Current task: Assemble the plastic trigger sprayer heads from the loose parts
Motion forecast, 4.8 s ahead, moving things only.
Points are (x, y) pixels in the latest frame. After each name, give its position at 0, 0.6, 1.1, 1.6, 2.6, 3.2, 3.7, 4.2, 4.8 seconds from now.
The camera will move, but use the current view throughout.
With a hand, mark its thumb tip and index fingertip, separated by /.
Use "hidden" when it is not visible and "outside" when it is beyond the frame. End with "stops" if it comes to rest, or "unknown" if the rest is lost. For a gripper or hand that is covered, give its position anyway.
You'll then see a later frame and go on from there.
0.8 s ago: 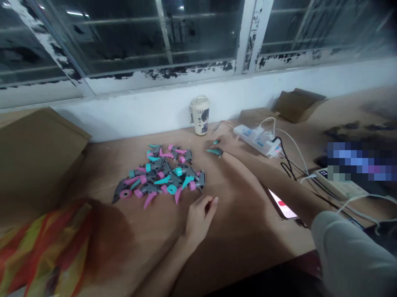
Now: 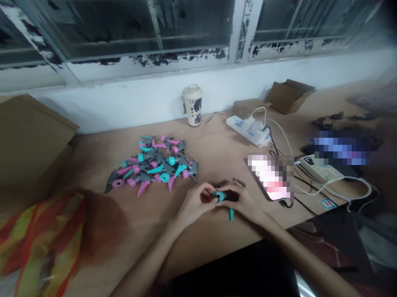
teal and grey sprayer head: (226, 199) (224, 198) (218, 185) (217, 186) (218, 185) (216, 184) (218, 182) stops
left hand: (216, 200)/(215, 195) (214, 199)/(210, 194) (209, 189)/(203, 186) (207, 192)/(206, 187) (205, 189)/(207, 190) (204, 189)/(206, 191) (199, 185)/(201, 186) (207, 186)/(206, 190) (208, 188)/(209, 186)
right hand: (218, 203)/(217, 192) (214, 202)/(214, 194) (208, 192)/(208, 186) (209, 191)/(209, 187) (212, 188)/(211, 185) (211, 188)/(211, 184) (211, 192)/(214, 182) stops

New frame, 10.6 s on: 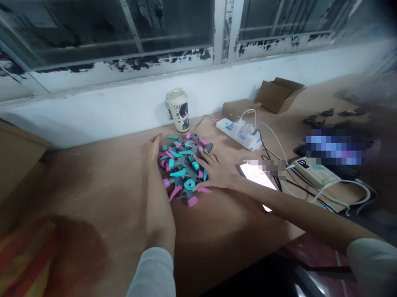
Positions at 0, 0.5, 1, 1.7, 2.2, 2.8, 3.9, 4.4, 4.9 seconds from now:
pile of pink and teal sprayer heads: (184, 167) (195, 165) (199, 160) (202, 156) (204, 153) stops
pink and grey sprayer head: hidden hidden hidden (197, 175) (197, 175) (197, 175) (197, 175) (197, 175) (212, 204)
right hand: (196, 190)/(194, 156) (201, 216)/(202, 171) (206, 191)/(205, 160) (222, 183)/(221, 150) (209, 206)/(205, 187) (246, 200)/(249, 184) (222, 204)/(219, 194) (223, 206)/(221, 195) (223, 213)/(218, 196)

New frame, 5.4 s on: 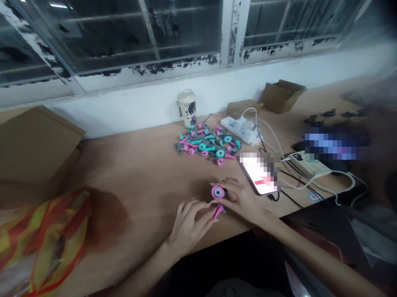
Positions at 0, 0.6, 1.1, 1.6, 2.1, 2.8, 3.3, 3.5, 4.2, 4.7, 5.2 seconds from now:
pink and grey sprayer head: (219, 198) (216, 207) (215, 205) (206, 186) (202, 184) (201, 186) (202, 185) (203, 184) (206, 177) (201, 181) (201, 185)
left hand: (211, 219)/(214, 211) (208, 200)/(204, 191) (209, 206)/(209, 190) (201, 186)/(198, 181) (196, 184)/(197, 176) (195, 182)/(196, 179) (196, 182)/(195, 179) (196, 182)/(195, 183) (189, 178)/(190, 181) (191, 181)/(191, 185) (193, 183)/(189, 187)
right hand: (215, 202)/(212, 188) (213, 212)/(203, 190) (209, 213)/(209, 202) (198, 193)/(199, 186) (194, 190)/(195, 182) (193, 190)/(195, 183) (195, 188)/(196, 182) (197, 184)/(197, 179) (200, 181)/(199, 171) (198, 187)/(194, 176) (197, 193)/(194, 181)

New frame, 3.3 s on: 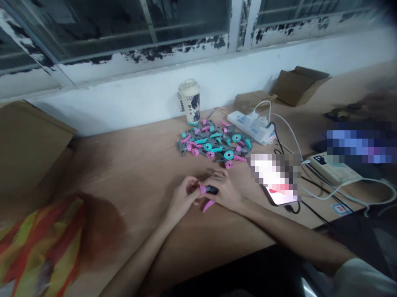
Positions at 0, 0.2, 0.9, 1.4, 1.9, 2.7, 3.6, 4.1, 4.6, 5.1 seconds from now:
small white gasket: hidden hidden (198, 184) (199, 188) (203, 192) hidden hidden hidden hidden hidden
left hand: (202, 190)/(200, 185) (201, 189)/(200, 189) (194, 186)/(195, 188) (196, 189)/(196, 193) (199, 192)/(194, 195) (203, 199)/(204, 196) (203, 197)/(206, 199) (203, 197)/(206, 192) (206, 202)/(207, 200) (207, 197)/(200, 187)
right hand: (200, 196)/(202, 190) (202, 192)/(202, 186) (206, 189)/(206, 177) (204, 197)/(199, 184) (204, 205)/(200, 190) (205, 207)/(205, 193) (205, 202)/(205, 189) (205, 202)/(205, 188) (205, 199)/(204, 187) (203, 200)/(202, 187)

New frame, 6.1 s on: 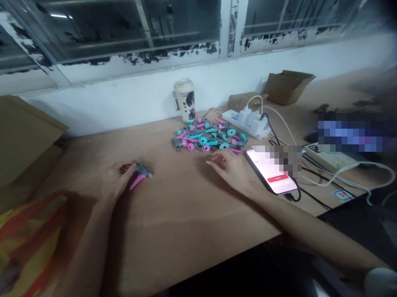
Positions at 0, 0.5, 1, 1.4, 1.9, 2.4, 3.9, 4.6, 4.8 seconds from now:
pink and grey sprayer head: (230, 153) (228, 156) (228, 155) (218, 165) (205, 172) (203, 176) (204, 180) stops
teal and grey sprayer head: (223, 146) (223, 146) (223, 146) (221, 150) (226, 154) stops
left hand: (135, 164)/(135, 166) (139, 163)/(136, 163) (150, 162)/(147, 158) (197, 184)/(196, 178) (197, 179)/(199, 175) (196, 178)/(196, 174) (196, 183)/(194, 175) (196, 182)/(195, 180) (195, 182)/(197, 182)
right hand: (211, 163)/(211, 159) (218, 160)/(222, 152) (220, 159)/(227, 150) (213, 167)/(212, 160) (206, 174)/(197, 170) (199, 180)/(195, 171) (206, 183)/(193, 174) (201, 182)/(198, 175) (202, 183)/(197, 175)

